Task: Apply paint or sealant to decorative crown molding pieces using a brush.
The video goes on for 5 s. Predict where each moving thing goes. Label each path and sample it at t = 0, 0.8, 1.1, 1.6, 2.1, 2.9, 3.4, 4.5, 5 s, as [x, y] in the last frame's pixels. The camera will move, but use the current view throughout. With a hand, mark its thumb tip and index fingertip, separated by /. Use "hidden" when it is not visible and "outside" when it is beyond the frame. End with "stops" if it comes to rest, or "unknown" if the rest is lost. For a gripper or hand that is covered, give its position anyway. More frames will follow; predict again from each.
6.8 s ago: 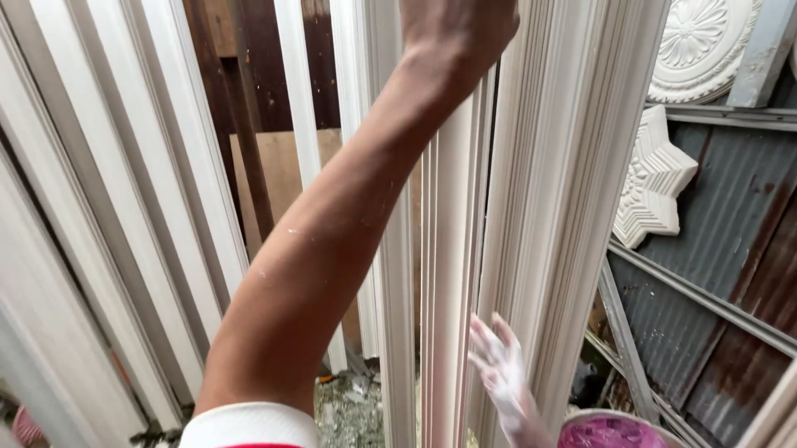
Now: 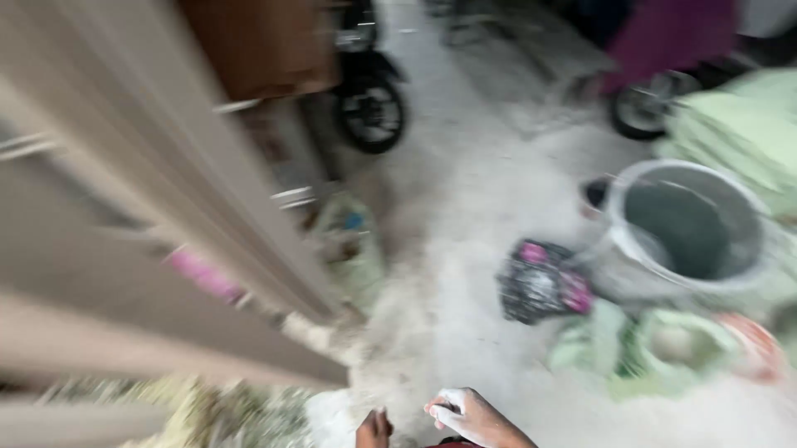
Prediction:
right hand: [434, 406]/[430, 405] outside outside outside outside outside outside outside outside

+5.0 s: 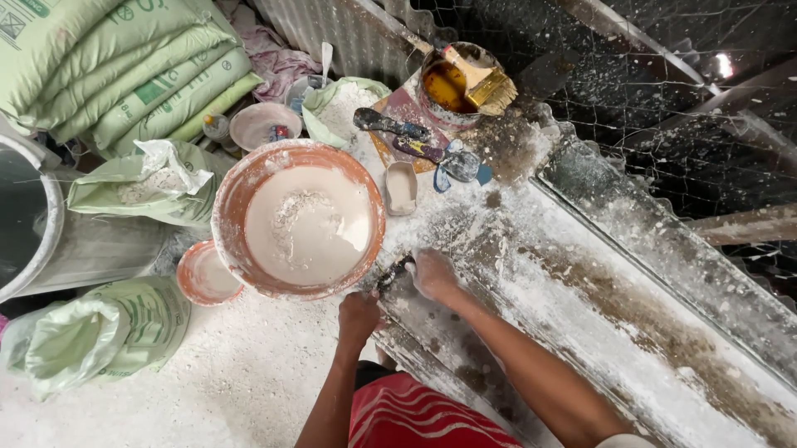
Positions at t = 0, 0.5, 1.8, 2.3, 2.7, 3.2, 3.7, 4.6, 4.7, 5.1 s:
long gray casting mold: [456, 351] [455, 350] outside outside outside outside outside outside outside outside
right hand: [407, 266]/[420, 265] [407, 263]/[420, 259] outside outside outside outside outside outside outside outside

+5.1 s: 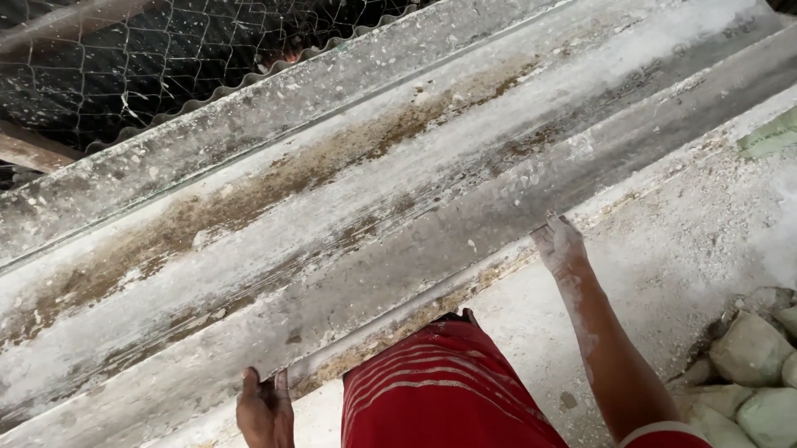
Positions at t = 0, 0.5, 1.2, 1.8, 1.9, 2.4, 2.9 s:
long gray casting mold: [417, 255] [384, 177] [325, 91] [312, 93] stops
left hand: [244, 374]/[255, 366] [192, 311]/[203, 306] [189, 187]/[199, 186] [194, 183]/[218, 196] [185, 205]/[210, 218] [212, 346]/[160, 384] [203, 369]/[153, 414]
right hand: [551, 213]/[545, 210] [534, 136]/[525, 136] [474, 53]/[463, 52] [471, 60]/[473, 74] [479, 66]/[482, 83] [579, 153]/[595, 137] [596, 164]/[620, 150]

